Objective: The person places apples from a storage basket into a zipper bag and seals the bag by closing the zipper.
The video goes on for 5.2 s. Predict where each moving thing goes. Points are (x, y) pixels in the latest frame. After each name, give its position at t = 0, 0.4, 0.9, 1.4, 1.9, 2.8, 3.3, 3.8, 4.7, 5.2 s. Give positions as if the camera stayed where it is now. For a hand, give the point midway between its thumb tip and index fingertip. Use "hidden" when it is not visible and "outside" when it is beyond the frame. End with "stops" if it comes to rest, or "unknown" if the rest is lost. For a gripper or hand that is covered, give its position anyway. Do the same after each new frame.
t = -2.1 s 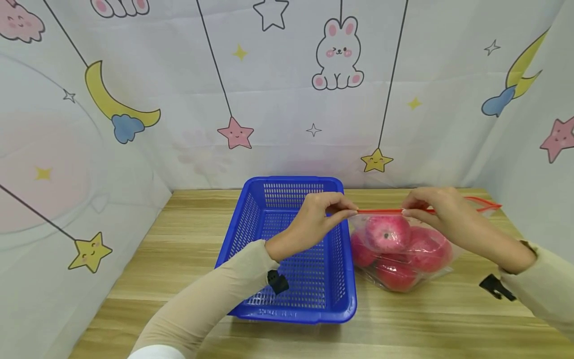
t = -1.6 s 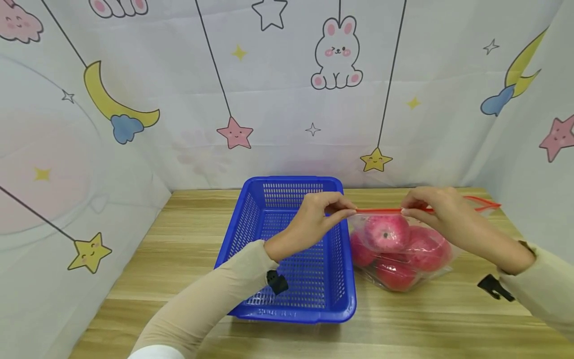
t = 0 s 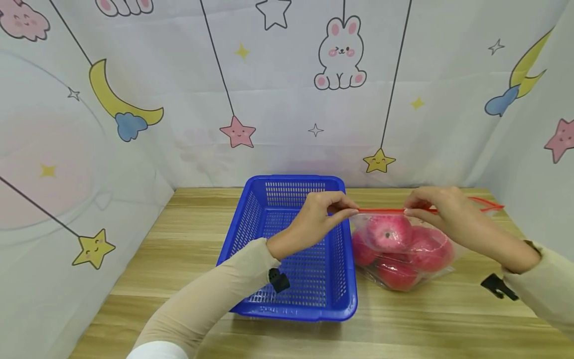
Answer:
right hand: (397, 215) (398, 215) (399, 215) (402, 217) (403, 217) (404, 216) (405, 216) (407, 216) (409, 220) (411, 220)

